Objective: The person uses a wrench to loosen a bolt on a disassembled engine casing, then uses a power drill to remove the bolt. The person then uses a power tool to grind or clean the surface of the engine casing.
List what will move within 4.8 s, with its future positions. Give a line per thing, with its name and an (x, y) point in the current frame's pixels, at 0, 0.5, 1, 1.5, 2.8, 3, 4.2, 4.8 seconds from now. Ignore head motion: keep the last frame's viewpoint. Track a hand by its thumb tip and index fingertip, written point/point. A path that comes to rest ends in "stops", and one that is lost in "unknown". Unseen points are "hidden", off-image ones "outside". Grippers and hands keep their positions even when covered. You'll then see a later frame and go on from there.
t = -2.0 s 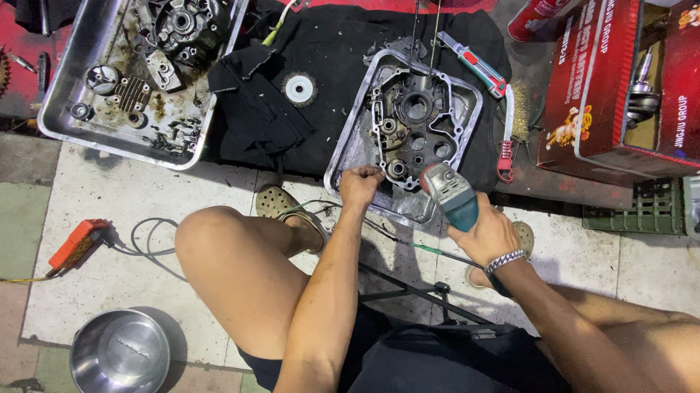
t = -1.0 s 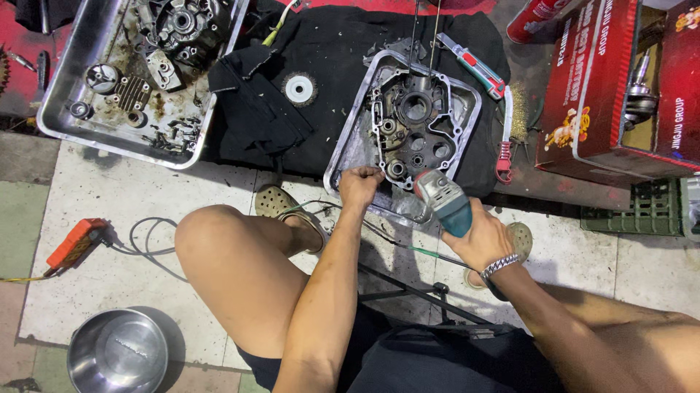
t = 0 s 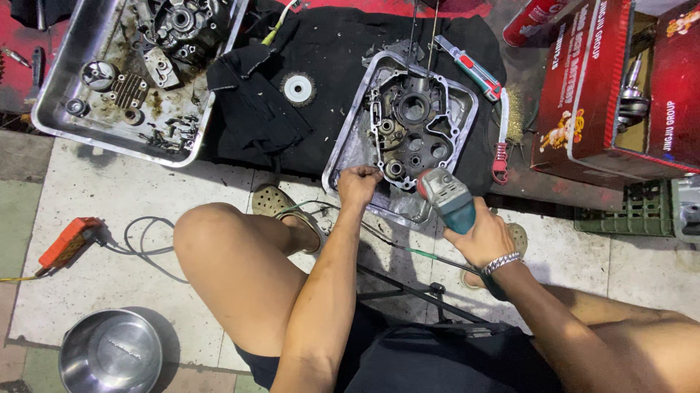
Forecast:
teal angle grinder with red wheel: (457, 213) (447, 213) (444, 212) (444, 212) (445, 215) (439, 215) (449, 223) (475, 226)
engine casing half with two long studs: (412, 129) (414, 128) (415, 126) (415, 127) (415, 126) (415, 123) (416, 125) (398, 128)
left hand: (381, 173)/(377, 172) (382, 173)/(377, 172) (383, 174)/(378, 172) (383, 174)/(378, 172) (384, 172)/(379, 170) (384, 171)/(378, 169) (386, 172)/(379, 171) (402, 193)/(399, 190)
right hand: (447, 232)/(471, 204) (439, 233)/(462, 201) (435, 231)/(457, 198) (436, 231)/(459, 198) (438, 236)/(458, 203) (433, 236)/(452, 203) (442, 245)/(462, 211) (459, 246)/(487, 227)

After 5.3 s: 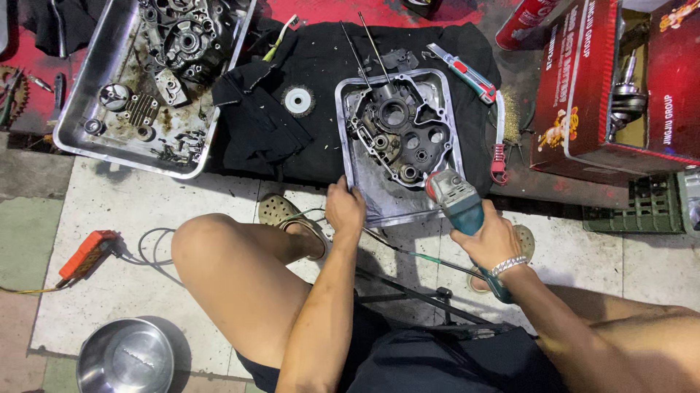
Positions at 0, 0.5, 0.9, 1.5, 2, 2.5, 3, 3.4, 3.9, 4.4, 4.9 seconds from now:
teal angle grinder with red wheel: (466, 215) (449, 225) (455, 216) (440, 207) (434, 196) (425, 193) (434, 187) (464, 200) (468, 206) (462, 211) (453, 210)
small steel tray: (400, 147) (402, 144) (400, 144) (395, 139) (395, 139) (395, 139) (400, 137) (418, 145) (418, 150) stops
left hand: (356, 190)/(343, 175) (352, 180)/(346, 175) (351, 182)/(346, 177) (374, 194)/(364, 197) (428, 208)/(418, 199) (421, 203)/(409, 188) (371, 178)/(352, 175) (404, 212)/(403, 214) (389, 194)/(388, 199) (373, 185)/(371, 189) (375, 186)/(372, 190)
right hand: (454, 233)/(476, 212) (438, 244)/(460, 212) (442, 236)/(463, 213) (431, 229)/(451, 197) (432, 211)/(441, 183) (419, 211)/(438, 180) (422, 206)/(442, 178) (447, 215)/(474, 192) (454, 224)/(479, 207) (448, 226)/(470, 209) (439, 225)/(466, 203)

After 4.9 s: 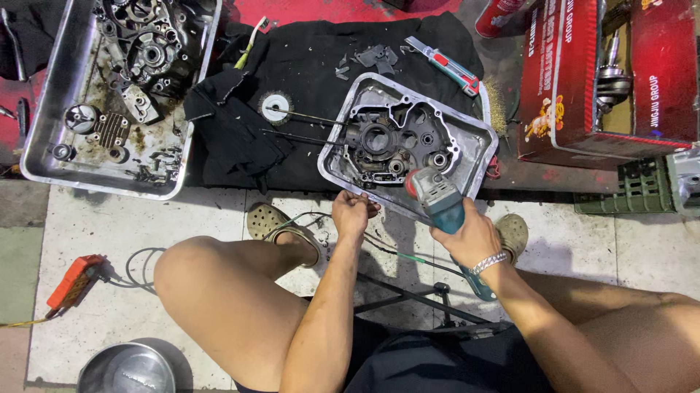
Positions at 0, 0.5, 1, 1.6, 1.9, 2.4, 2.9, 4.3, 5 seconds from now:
teal angle grinder with red wheel: (446, 214) (454, 215) (444, 212) (426, 209) (426, 208) (419, 207) (417, 208) (457, 215) (438, 227)
left hand: (364, 192)/(362, 196) (342, 185)/(335, 190) (349, 190)/(345, 197) (349, 189)/(345, 195) (349, 188)/(346, 194) (348, 187)/(346, 193) (342, 188)/(346, 193) (361, 209)/(362, 210) (362, 209)/(362, 208)
right hand: (433, 231)/(459, 205) (439, 232)/(466, 209) (428, 226)/(458, 203) (415, 226)/(440, 199) (413, 224)/(438, 200) (407, 224)/(432, 195) (406, 224)/(430, 196) (440, 230)/(470, 209) (425, 244)/(446, 221)

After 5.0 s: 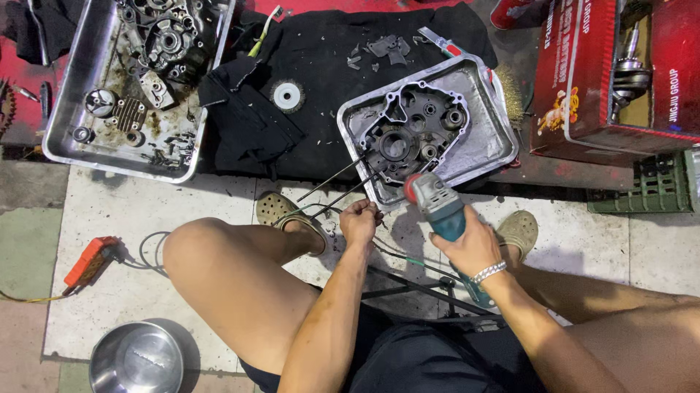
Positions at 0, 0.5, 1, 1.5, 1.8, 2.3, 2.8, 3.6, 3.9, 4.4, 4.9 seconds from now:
teal angle grinder with red wheel: (447, 221) (431, 214) (429, 212) (428, 210) (425, 210) (423, 206) (438, 206) (424, 214) (434, 175) (434, 128) (447, 130)
engine casing half with two long studs: (415, 133) (413, 132) (413, 132) (413, 132) (413, 132) (413, 132) (413, 132) (428, 128) (425, 120) stops
left hand: (372, 202)/(373, 201) (372, 202)/(373, 200) (373, 201)/(373, 200) (375, 201)/(374, 200) (373, 201)/(373, 200) (374, 201)/(374, 199) (374, 199)/(374, 197) (377, 200)/(378, 200) (373, 192)/(368, 190) (433, 149)/(411, 134) (437, 154)/(423, 140)
right hand: (434, 237)/(456, 215) (419, 233)/(441, 206) (418, 231)/(439, 202) (416, 229)/(438, 200) (415, 230)/(436, 202) (412, 227)/(433, 198) (427, 228)/(450, 201) (413, 235)/(432, 204) (418, 194)/(441, 170) (415, 144)/(453, 117) (429, 147)/(458, 125)

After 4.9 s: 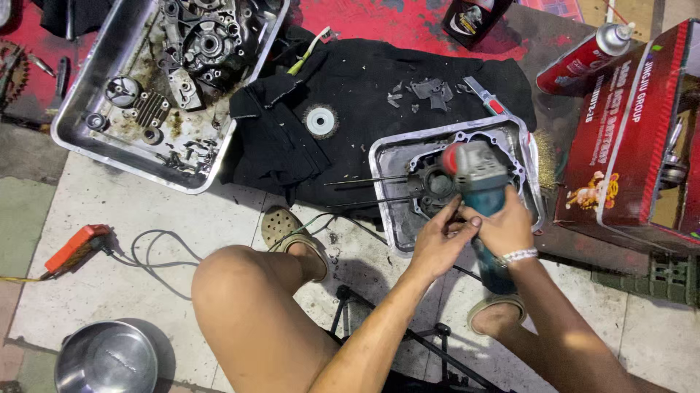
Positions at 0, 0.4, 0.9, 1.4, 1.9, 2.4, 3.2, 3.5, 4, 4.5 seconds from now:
teal angle grinder with red wheel: (483, 196) (523, 247) (532, 266) (543, 270) (538, 287) (504, 270) (511, 270) (509, 268) (512, 267) (495, 269)
small steel tray: (456, 183) (444, 185) (432, 178) (440, 183) (422, 167) (432, 178) (435, 177) stops
engine casing half with two long studs: (459, 177) (452, 180) (433, 173) (441, 178) (423, 165) (437, 176) (442, 177) stops
left hand: (474, 222)/(456, 200) (386, 220)/(369, 221) (435, 272)/(435, 272) (378, 195)/(366, 190) (397, 224)/(389, 236) (412, 239)/(409, 245) stops
right hand: (463, 209)/(494, 192) (499, 260)/(513, 247) (512, 276)/(529, 264) (522, 284)/(542, 269) (516, 305)/(542, 280) (488, 286)/(518, 271) (493, 286)/(521, 273) (490, 284)/(519, 270) (493, 283)/(521, 268) (480, 286)/(507, 274)

